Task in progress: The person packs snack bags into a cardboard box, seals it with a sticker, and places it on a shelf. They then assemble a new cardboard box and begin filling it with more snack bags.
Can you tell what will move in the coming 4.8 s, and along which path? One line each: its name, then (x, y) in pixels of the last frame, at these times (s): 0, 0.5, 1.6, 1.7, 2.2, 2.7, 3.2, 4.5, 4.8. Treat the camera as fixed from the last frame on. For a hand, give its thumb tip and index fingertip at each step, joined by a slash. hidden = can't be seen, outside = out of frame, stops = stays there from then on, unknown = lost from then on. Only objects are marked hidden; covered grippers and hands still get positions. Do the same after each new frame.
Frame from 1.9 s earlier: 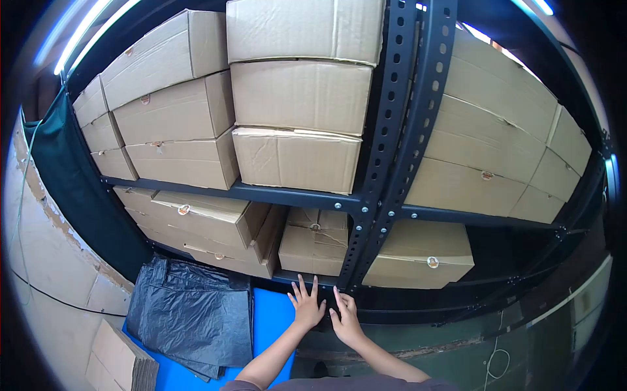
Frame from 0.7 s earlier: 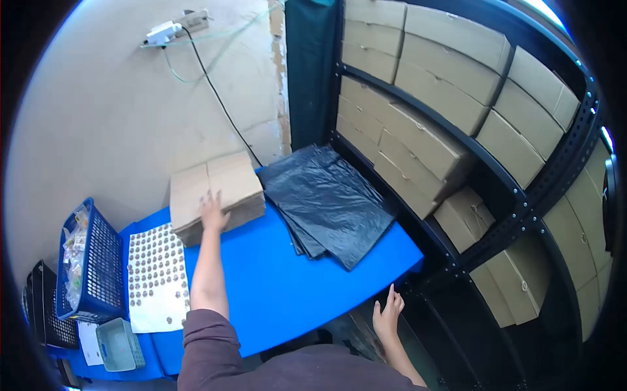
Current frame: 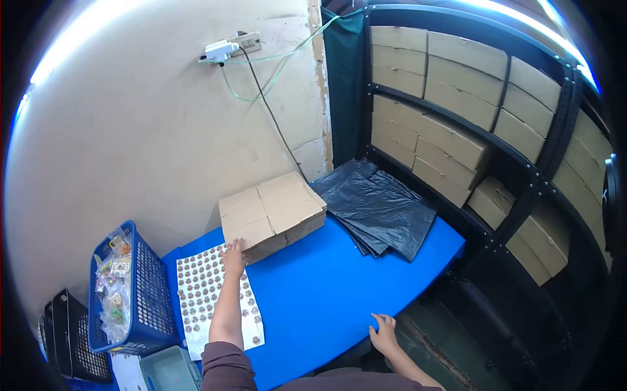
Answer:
brown cardboard box: (271, 210) (272, 208) (311, 283) (313, 284) (315, 281) (315, 298) (299, 317) (319, 281) (326, 271)
left hand: (240, 255)/(241, 241) (249, 248)/(253, 233) (293, 324)/(282, 301) (296, 325)/(287, 304) (338, 321)/(306, 298) (358, 310)/(337, 303) (362, 326)/(335, 321) (352, 344)/(347, 337) (358, 332)/(353, 326)
right hand: (370, 328)/(373, 315) (389, 310)/(392, 298) (290, 313)/(293, 297) (289, 312)/(295, 296) (321, 290)/(316, 289) (350, 286)/(334, 291) (342, 319)/(326, 308) (368, 257)/(378, 261) (376, 245)/(390, 249)

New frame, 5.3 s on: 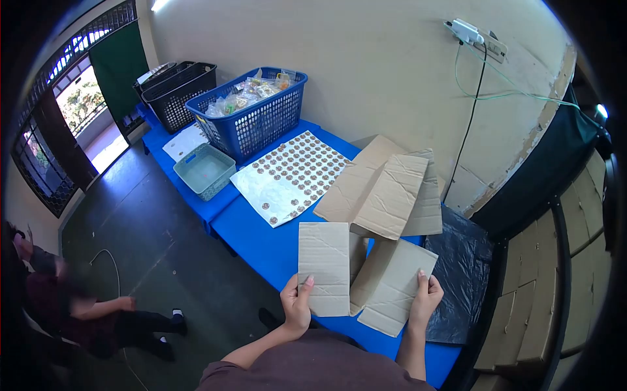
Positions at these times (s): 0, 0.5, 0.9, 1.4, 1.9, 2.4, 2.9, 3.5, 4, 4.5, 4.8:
brown cardboard box: (372, 244) (342, 247) (323, 269) (301, 302) (301, 277) (279, 260) (275, 255) (259, 236) (257, 228) (274, 232) (282, 231)
left hand: (308, 279)/(315, 274) (315, 285)/(314, 277) (303, 311)/(305, 298) (265, 331)/(260, 315) (236, 263)/(230, 251) (227, 253)/(223, 245) (218, 260)/(215, 251) (215, 230)/(213, 224) (222, 220)/(222, 209) (240, 230)/(251, 220) (243, 220)/(265, 228)
right hand: (423, 271)/(416, 282) (369, 280)/(374, 292) (309, 280)/(307, 264) (355, 316)/(349, 308) (327, 293)/(323, 286) (326, 288)/(323, 269) (334, 242)/(337, 216) (319, 249)/(313, 203) (310, 227)/(308, 212) (328, 221)/(341, 210) (325, 233)/(350, 203)

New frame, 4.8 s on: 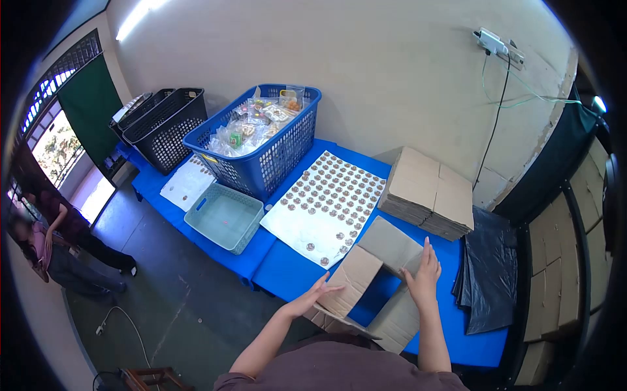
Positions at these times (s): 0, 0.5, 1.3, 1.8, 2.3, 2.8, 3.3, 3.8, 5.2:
brown cardboard box: (372, 286) (382, 298) (410, 267) (410, 279) (413, 270) (411, 271) (406, 265) (401, 284) (390, 278)
left hand: (324, 286)/(342, 283) (362, 292)/(352, 270) (361, 274)/(357, 249) (359, 296)/(357, 262) (375, 283)/(371, 258) (373, 290)/(367, 266) (360, 248)/(358, 239) (370, 248)/(372, 235) (399, 260)/(401, 245)
right hand: (405, 273)/(430, 241) (422, 308)/(432, 297) (453, 286)/(452, 280) (453, 291)/(454, 285) (453, 284)/(445, 271) (432, 262)/(451, 251) (436, 275)/(438, 271) (443, 321)/(459, 286) (393, 308)/(395, 281)

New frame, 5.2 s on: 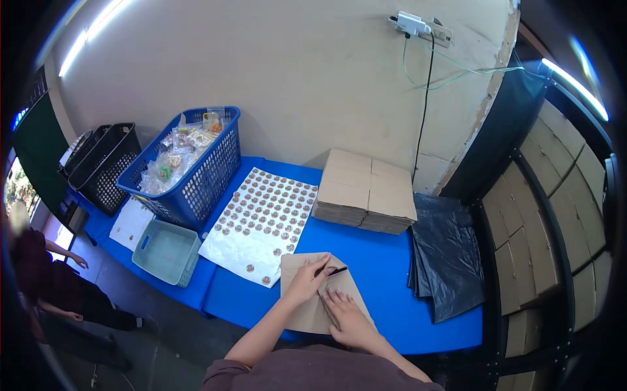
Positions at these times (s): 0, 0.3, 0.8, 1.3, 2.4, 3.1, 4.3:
brown cardboard box: (321, 291) (320, 294) (323, 298) (329, 284) (319, 288) (326, 288) (344, 277)
left hand: (330, 271)/(330, 255) (334, 285)/(334, 268) (317, 281)/(318, 264) (292, 281)/(288, 265) (308, 318)/(282, 281) (293, 308)/(282, 282) (318, 312)/(321, 304)
right hand: (333, 321)/(328, 293) (340, 303)/(338, 296) (354, 278)/(360, 262) (381, 271)/(366, 274) (353, 306)/(349, 283) (370, 307)/(366, 296) (354, 317)/(355, 309)

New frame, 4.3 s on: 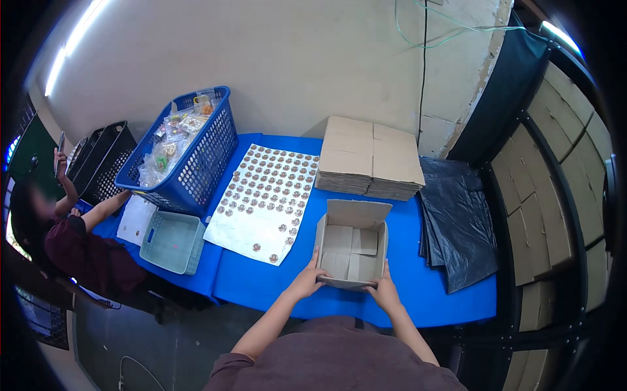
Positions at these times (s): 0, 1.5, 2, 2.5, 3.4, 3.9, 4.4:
brown cardboard box: (352, 249) (355, 277) (361, 258) (363, 227) (358, 220) (360, 225) (353, 221)
left hand: (327, 287)/(329, 279) (322, 305)/(324, 303) (329, 283)/(330, 278) (344, 251)/(340, 246) (340, 241)/(333, 221) (233, 326)/(204, 322) (174, 358)/(155, 357)
right hand: (365, 291)/(366, 282) (359, 252)/(367, 246) (366, 235)/(373, 230) (364, 204)/(368, 200) (362, 196)/(371, 192) (372, 204)/(374, 195) (367, 211)/(364, 186)

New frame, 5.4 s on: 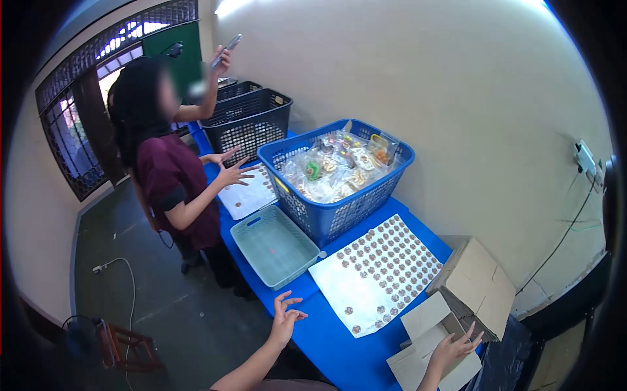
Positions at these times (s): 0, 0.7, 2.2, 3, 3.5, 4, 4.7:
green snack bag: (313, 170) (313, 170) (310, 167) (311, 173) (311, 170) (312, 173) (366, 146)
bunch of clear snack bags: (295, 176) (295, 176) (301, 167) (300, 170) (301, 168) (300, 166) (307, 166)
left hand: (295, 310)/(288, 292) (281, 165)/(286, 160) (293, 166)/(290, 165) (287, 174)/(285, 174) (287, 174)/(285, 175) (293, 170)/(284, 174) (291, 157)/(287, 162)
right hand: (457, 338)/(474, 325) (371, 265)/(382, 253) (303, 184)/(307, 182) (331, 152)/(332, 146) (291, 188)/(297, 178) (300, 169)/(305, 167) (359, 143)/(361, 140)

